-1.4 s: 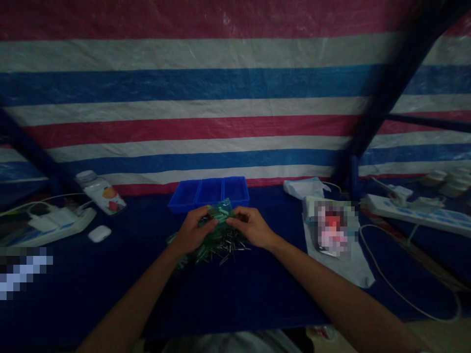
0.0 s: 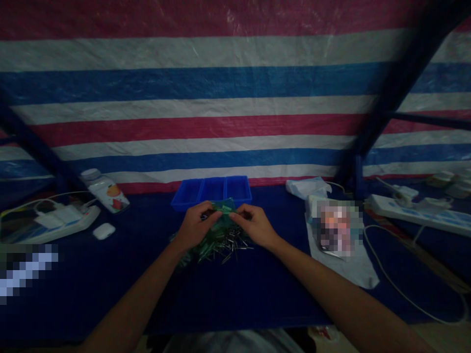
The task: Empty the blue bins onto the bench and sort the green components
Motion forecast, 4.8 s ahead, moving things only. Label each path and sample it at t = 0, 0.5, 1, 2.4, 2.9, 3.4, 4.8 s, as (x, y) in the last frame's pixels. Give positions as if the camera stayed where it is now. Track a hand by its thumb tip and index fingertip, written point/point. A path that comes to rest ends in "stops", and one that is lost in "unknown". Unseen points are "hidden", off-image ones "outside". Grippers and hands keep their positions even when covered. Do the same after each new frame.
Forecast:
small green plastic packet: (224, 208) (184, 184) (192, 197) stops
left hand: (220, 210)/(220, 213) (176, 191)/(180, 182) (188, 200)/(193, 195) (223, 214)/(223, 217) (224, 216)/(224, 215) (223, 216)/(222, 218) (224, 216)/(219, 222)
right hand: (230, 214)/(235, 221) (235, 210)/(240, 220) (231, 226)/(232, 216) (229, 217)/(227, 215) (231, 217)/(234, 221) (230, 219)/(233, 223) (229, 220)/(235, 226)

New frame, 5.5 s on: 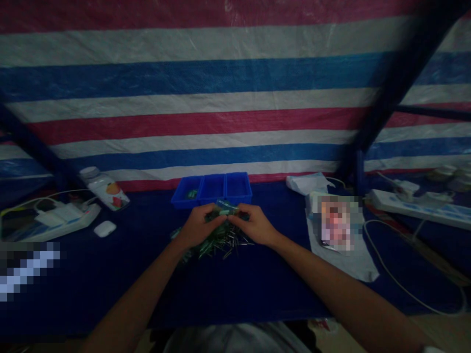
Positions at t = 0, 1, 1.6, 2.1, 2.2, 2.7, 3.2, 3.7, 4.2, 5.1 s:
small green plastic packet: (224, 208) (223, 211) (180, 180) (191, 192) stops
left hand: (225, 214)/(226, 215) (226, 215)/(225, 216) (186, 184)/(176, 174) (184, 190)/(182, 186) (190, 192)/(190, 189) (214, 206)/(217, 203) (216, 207)/(219, 205) (217, 208)/(221, 206) (220, 211)/(223, 207) (223, 214)/(224, 209)
right hand: (229, 216)/(234, 222) (230, 218)/(232, 221) (236, 207)/(233, 210) (234, 219)/(232, 213) (234, 220)/(233, 211) (237, 217)/(233, 216) (234, 217)/(231, 214) (231, 219)/(229, 214) (236, 215)/(228, 211) (233, 218)/(227, 216)

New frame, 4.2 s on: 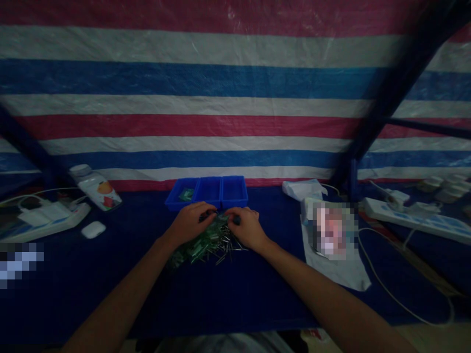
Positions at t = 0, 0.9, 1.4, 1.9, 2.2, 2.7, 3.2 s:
right hand: (231, 219)/(224, 214) (228, 222)/(222, 219) (227, 228)/(220, 219) (228, 214)/(220, 212) (226, 214)/(218, 212) stops

